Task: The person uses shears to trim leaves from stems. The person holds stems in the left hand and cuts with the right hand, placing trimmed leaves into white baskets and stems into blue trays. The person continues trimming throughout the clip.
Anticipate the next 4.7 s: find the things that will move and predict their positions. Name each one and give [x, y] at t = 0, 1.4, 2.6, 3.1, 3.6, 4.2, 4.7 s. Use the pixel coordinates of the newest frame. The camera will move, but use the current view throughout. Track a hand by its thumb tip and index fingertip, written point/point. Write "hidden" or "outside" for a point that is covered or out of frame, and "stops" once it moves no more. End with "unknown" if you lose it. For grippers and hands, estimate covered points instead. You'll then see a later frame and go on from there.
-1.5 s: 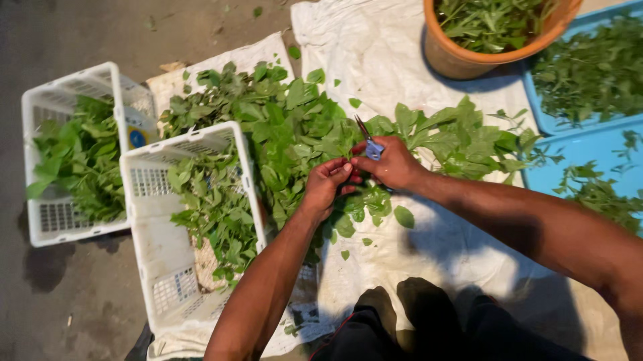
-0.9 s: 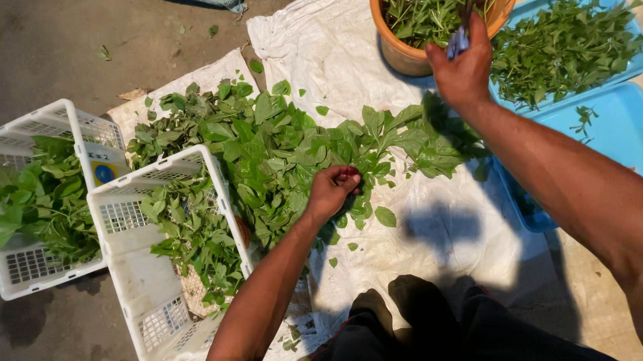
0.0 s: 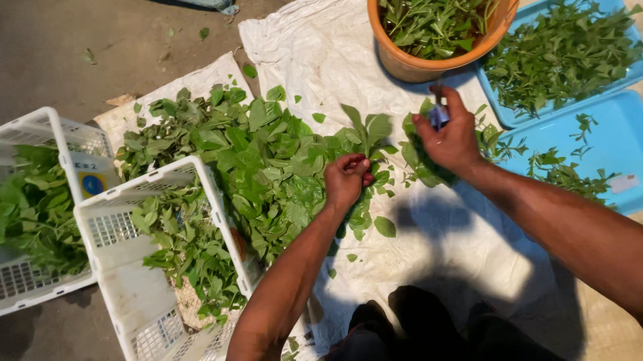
blue-handled shears: [439, 112] [359, 142] [339, 179] [333, 171] [325, 172] [326, 168] [338, 171]
sprig with large glossy leaves: [364, 133] [329, 155] [290, 161] [284, 167] [293, 178] [284, 181] [279, 182]
left hand: [369, 161]/[368, 156] [345, 187]/[348, 176] [300, 189]/[296, 184] [295, 195]/[290, 189] [293, 201]/[291, 195] [291, 205]/[288, 199] [288, 205]/[286, 198]
right hand: [418, 118]/[431, 93] [338, 161]/[338, 162] [341, 202]/[341, 184] [337, 195]/[339, 183] [341, 197]/[330, 174] [347, 175]/[336, 158] [355, 184]/[344, 174]

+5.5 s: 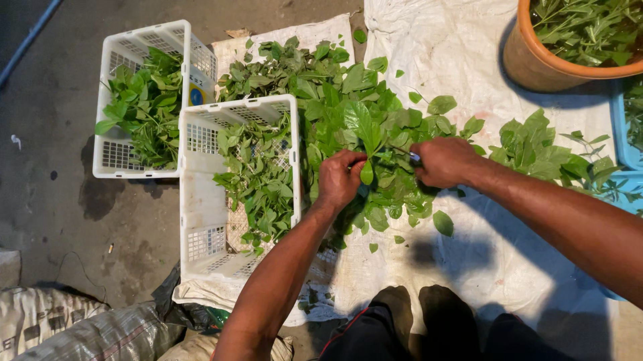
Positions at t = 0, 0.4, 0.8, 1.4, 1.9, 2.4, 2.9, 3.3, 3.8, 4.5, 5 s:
blue-handled shears: [412, 155] [402, 157] [414, 148] [414, 164] [407, 147] [505, 97] [531, 138] [525, 177] [538, 173] [513, 149] [461, 154]
sprig with large glossy leaves: [367, 137] [376, 136] [379, 141] [365, 141] [381, 144] [476, 77] hidden hidden hidden hidden hidden
thin leafy sprig: hidden hidden hidden hidden hidden hidden hidden hidden [469, 137] [453, 143] [425, 136]
left hand: [363, 161]/[364, 155] [372, 164]/[374, 159] [368, 169]/[371, 164] [358, 152]/[355, 151] [377, 152]/[373, 153] [438, 158]/[437, 149] [441, 171]/[438, 166] [484, 192]/[476, 190] [452, 155]/[453, 149] [425, 156]/[431, 157] [404, 146]/[413, 146]
right hand: [421, 175]/[421, 164] [410, 172]/[415, 164] [429, 162]/[414, 150] [415, 183]/[411, 170] [398, 168]/[400, 163] [473, 103]/[473, 106] [515, 150]/[523, 144] [523, 193]/[522, 182] [544, 190]/[542, 163] [503, 170]/[513, 157] [449, 173]/[449, 160]

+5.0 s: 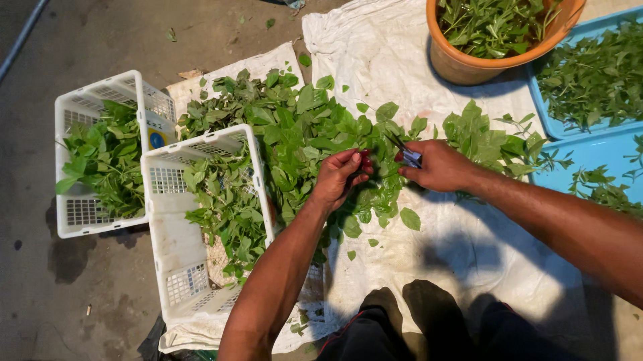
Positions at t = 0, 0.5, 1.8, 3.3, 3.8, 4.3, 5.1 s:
blue-handled shears: [408, 154] [388, 153] [391, 159] [399, 137] [405, 145] [397, 154] [385, 166]
thin leafy sprig: [375, 143] [361, 147] [363, 177] [379, 167] [372, 155] [369, 159] [363, 161]
left hand: [357, 156]/[366, 154] [356, 164]/[363, 160] [354, 189]/[361, 190] [363, 178]/[374, 176] [363, 162]/[367, 156] [356, 158]/[360, 155] [357, 161]/[358, 151]
right hand: [401, 174]/[400, 161] [384, 171]/[387, 162] [406, 175]/[380, 158] [381, 154]/[384, 148] [384, 159]/[384, 152] [379, 176]/[380, 163] [391, 183]/[386, 171]

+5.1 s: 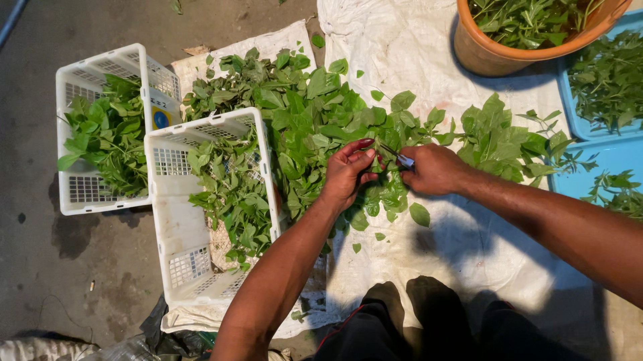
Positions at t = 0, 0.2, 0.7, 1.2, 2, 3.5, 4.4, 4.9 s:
blue-handled shears: [401, 158] [398, 157] [407, 152] [425, 153] [424, 162] [494, 157] [489, 142] [484, 127]
thin leafy sprig: [378, 152] [380, 152] [386, 160] [406, 157] [412, 156] hidden hidden hidden
left hand: [372, 153]/[372, 142] [375, 154]/[375, 142] [378, 156]/[373, 140] [401, 160]/[397, 144] [406, 159]/[395, 137] [419, 146]/[413, 141] [422, 155]/[421, 146] [416, 162]/[416, 155]
right hand: [405, 177]/[401, 164] [401, 175]/[401, 165] [408, 172]/[407, 129] [419, 168]/[420, 160] [420, 175]/[430, 164] [480, 168]/[483, 161] [463, 160]/[469, 130] [460, 133]/[463, 130]

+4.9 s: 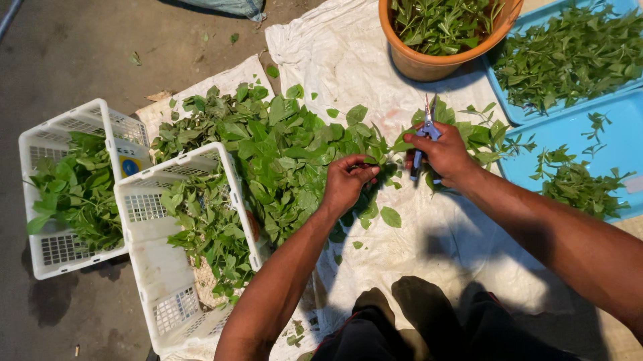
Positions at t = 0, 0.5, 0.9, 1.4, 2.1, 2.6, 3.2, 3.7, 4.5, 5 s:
blue-handled shears: [428, 128] [423, 152] [358, 156] [361, 155] [357, 162] [347, 155] [344, 172] [351, 166] [510, 108] [481, 142]
green leafy sprig: [387, 148] [349, 139] [335, 147] [333, 151] [328, 153] [329, 164] [329, 167] [331, 168] [477, 109] hidden
left hand: [376, 169]/[375, 162] [341, 162]/[340, 158] [333, 168]/[331, 163] [327, 173]/[326, 166] [324, 178]/[324, 172] [324, 180]/[323, 173] [322, 178]/[322, 173] [318, 178]/[319, 173] [380, 182]/[381, 180] [384, 164]/[381, 164]
right hand: [409, 137]/[412, 133] [414, 168]/[423, 151] [354, 169]/[358, 163] [354, 168]/[367, 163] [355, 178]/[364, 167] [345, 170]/[355, 162] [350, 181]/[352, 167] [346, 175]/[351, 168] [483, 107]/[485, 107] [456, 148]/[457, 142]

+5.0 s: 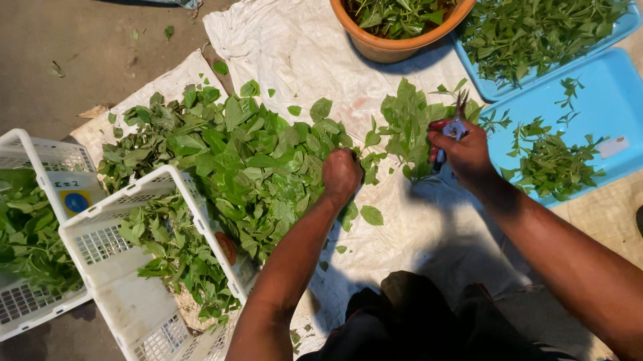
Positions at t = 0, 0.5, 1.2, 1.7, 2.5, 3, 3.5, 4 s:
blue-handled shears: [455, 126] [379, 160] [327, 160] [332, 164] [325, 165] [330, 174] [338, 165] [383, 114]
sprig with oval leaves: [358, 153] [329, 133] [300, 159] [304, 172] [309, 179] [310, 185] [318, 187] [357, 104]
left hand: [358, 157]/[354, 158] [332, 159]/[329, 154] [298, 180]/[293, 174] [301, 191]/[298, 182] [304, 195]/[303, 188] [307, 200]/[309, 194] [307, 196]/[312, 193] [352, 181]/[354, 175]
right hand: [430, 135]/[431, 128] [373, 177]/[378, 164] [332, 180]/[331, 163] [348, 177]/[340, 163] [339, 181]/[332, 167] [345, 187]/[333, 175] [331, 188]/[327, 181] [359, 126]/[362, 125]

